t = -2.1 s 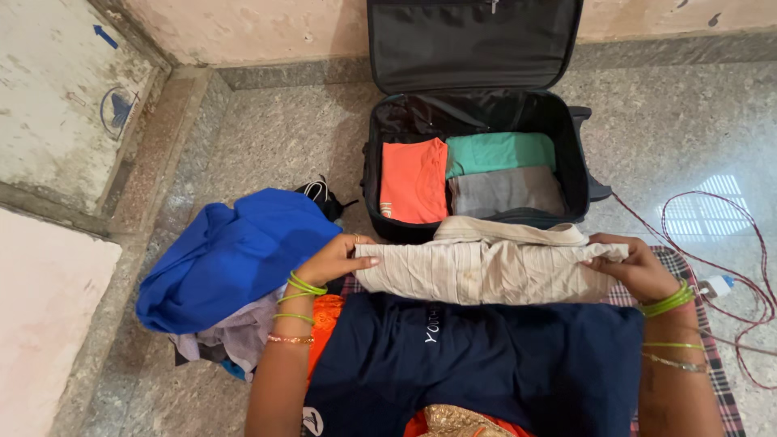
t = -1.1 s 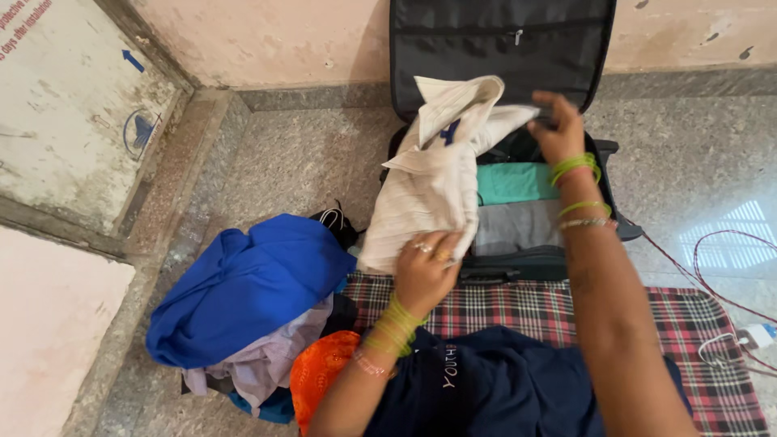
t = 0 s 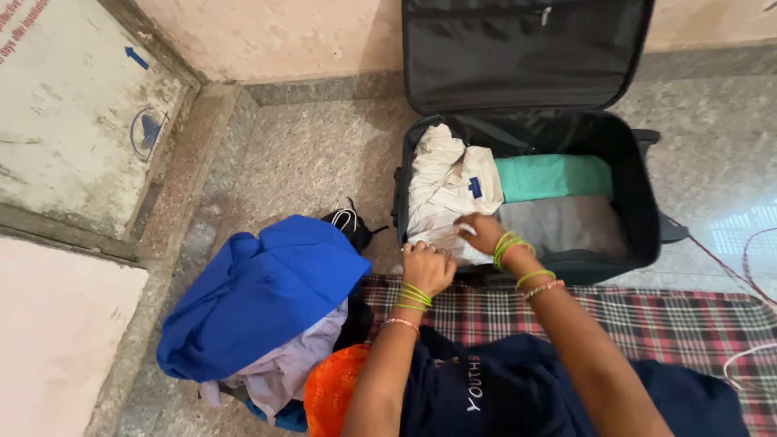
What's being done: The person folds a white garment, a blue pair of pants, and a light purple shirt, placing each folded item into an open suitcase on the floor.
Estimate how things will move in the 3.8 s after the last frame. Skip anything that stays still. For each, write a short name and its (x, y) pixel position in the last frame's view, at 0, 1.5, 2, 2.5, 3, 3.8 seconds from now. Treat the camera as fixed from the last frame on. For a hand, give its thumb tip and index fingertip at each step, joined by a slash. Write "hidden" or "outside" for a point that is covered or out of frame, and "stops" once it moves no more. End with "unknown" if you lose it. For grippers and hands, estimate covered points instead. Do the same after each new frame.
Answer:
white striped shirt: (452, 194) (467, 233) stops
blue pants: (263, 295) (263, 295) (263, 295) (267, 281) (327, 308) (596, 319)
left hand: (452, 258)/(441, 258) (455, 259)/(447, 259) (328, 312)/(329, 279) (270, 246)/(265, 241) (467, 310)/(461, 298) (419, 290)/(416, 273)
right hand: (457, 231)/(456, 221) (536, 269)/(542, 261) (540, 317)/(566, 282) (514, 317)/(533, 275) (427, 315)/(442, 271) outside

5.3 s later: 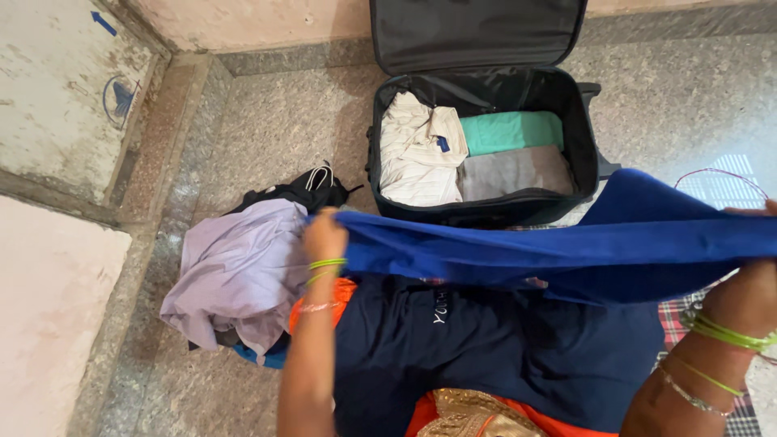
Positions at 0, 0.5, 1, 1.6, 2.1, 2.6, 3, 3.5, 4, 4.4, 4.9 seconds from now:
blue pants: (559, 246) (319, 297) (465, 143) (465, 151) (472, 168) (472, 168) (472, 168) (472, 168) (472, 168) (469, 148) (464, 150)
navy printed t-shirt: (486, 342) (486, 342) (486, 342) (486, 342) (483, 361) (456, 360) (460, 364) (471, 379) (467, 368) (477, 347) (477, 347)
left hand: (333, 224)/(335, 214) (161, 128)/(135, 115) outside (437, 260)/(424, 222) (369, 319)/(352, 305) (251, 343)/(246, 331) (252, 384)/(250, 367) (316, 371)/(331, 346) (313, 341)/(325, 324) (420, 226)/(401, 213) (382, 311)/(362, 289)
right hand: (757, 244)/(738, 229) (547, 345)/(523, 335) (529, 196)/(520, 191) (512, 245)/(527, 234) (501, 253)/(517, 233) (616, 296)/(621, 289) (712, 312)/(714, 314) (674, 348)/(652, 324) (659, 340)/(654, 312) (538, 194)/(537, 196) (480, 319)/(469, 297)

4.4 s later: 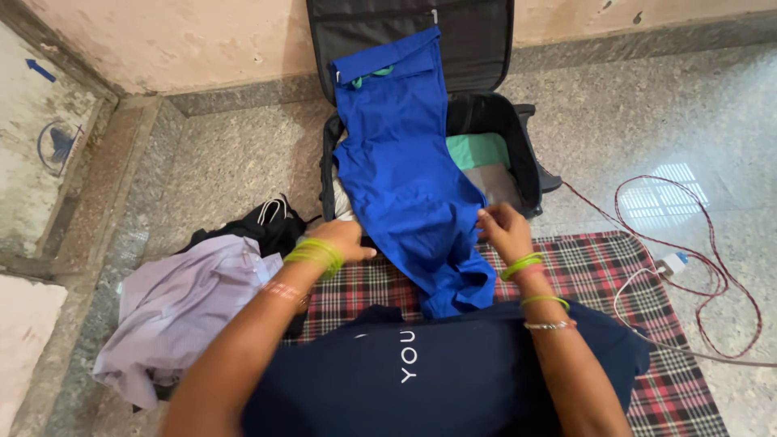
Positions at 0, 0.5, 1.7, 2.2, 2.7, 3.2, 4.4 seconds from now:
left hand: (372, 256)/(353, 244) (340, 347)/(319, 327) (323, 402)/(326, 382) (277, 359)/(261, 359) (379, 227)/(343, 228) (388, 235)/(385, 229) (401, 249)/(390, 252)
right hand: (481, 213)/(482, 214) (434, 343)/(422, 322) (551, 304)/(570, 304) (526, 305)/(537, 289) (465, 235)/(489, 235) (492, 215)/(490, 212) (484, 242)/(489, 238)

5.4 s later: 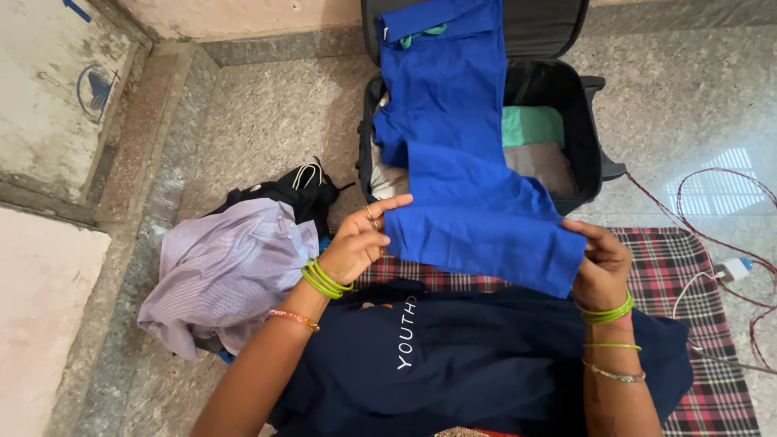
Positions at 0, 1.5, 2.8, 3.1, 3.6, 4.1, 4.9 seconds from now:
blue pants: (455, 164) (448, 209) (456, 187) (455, 185) (448, 171) (449, 157) (450, 166)
left hand: (389, 239)/(412, 200) (391, 331)/(402, 323) (421, 348)/(414, 304) (395, 331)/(406, 294) (384, 305)/(395, 283) (385, 234)/(380, 215) (413, 273)/(418, 248)
right hand: (567, 246)/(568, 222) (559, 354)/(522, 326) (523, 334)/(526, 309) (523, 355)/(517, 306) (583, 306)/(553, 273) (573, 236)/(565, 231) (548, 257)/(552, 231)

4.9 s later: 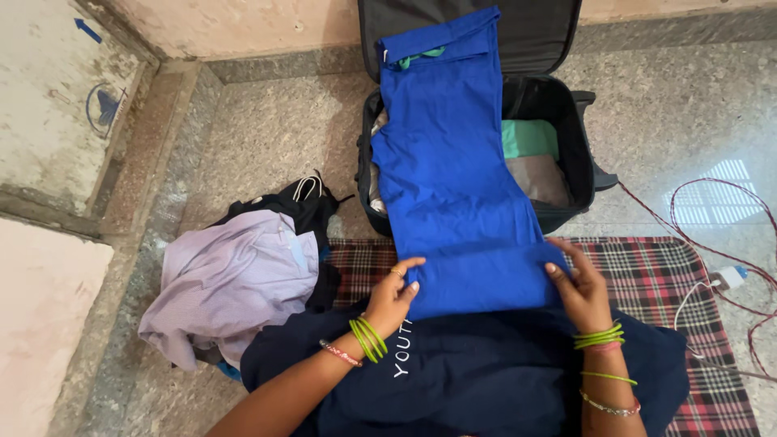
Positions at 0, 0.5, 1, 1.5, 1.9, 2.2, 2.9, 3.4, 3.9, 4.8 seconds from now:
blue pants: (452, 180) (457, 182) (452, 172) (450, 163) (450, 169) (451, 163) (447, 173) (450, 167) (443, 176) (459, 204)
left hand: (417, 285)/(421, 261) (431, 299)/(431, 291) (437, 314)/(431, 242) (415, 272)/(425, 258) (399, 260)/(410, 243) (402, 234)/(390, 220) (410, 274)/(410, 250) (387, 270)/(401, 216) (393, 256)/(412, 242) (399, 255)/(385, 226)
right hand: (548, 268)/(551, 243) (504, 288)/(515, 266) (485, 293)/(467, 261) (530, 285)/(517, 258) (548, 261)/(542, 253) (528, 244)/(528, 232) (482, 281)/(485, 252) (479, 277)/(465, 256) (526, 284)/(516, 260) (523, 262)/(515, 257)

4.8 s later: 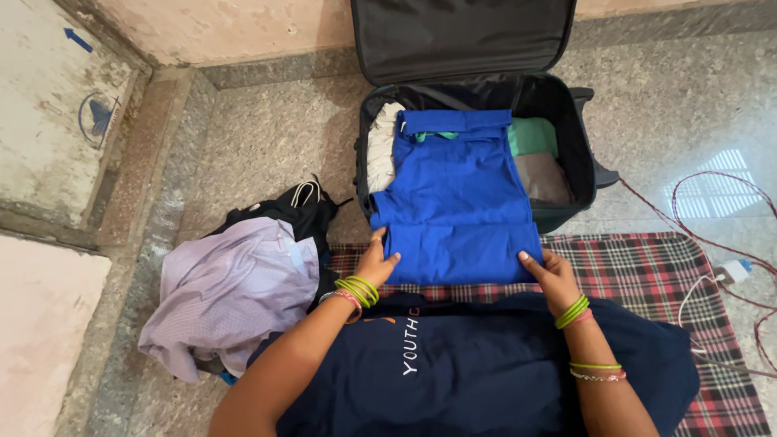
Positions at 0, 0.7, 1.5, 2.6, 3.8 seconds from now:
left hand: (399, 253)/(384, 225) (388, 265)/(402, 228) (386, 258)/(382, 249) (408, 259)/(406, 234) (401, 264)/(392, 240)
right hand: (523, 256)/(515, 251) (529, 249)/(522, 240) (524, 255)/(516, 245) (535, 279)/(523, 274) (529, 254)/(535, 233)

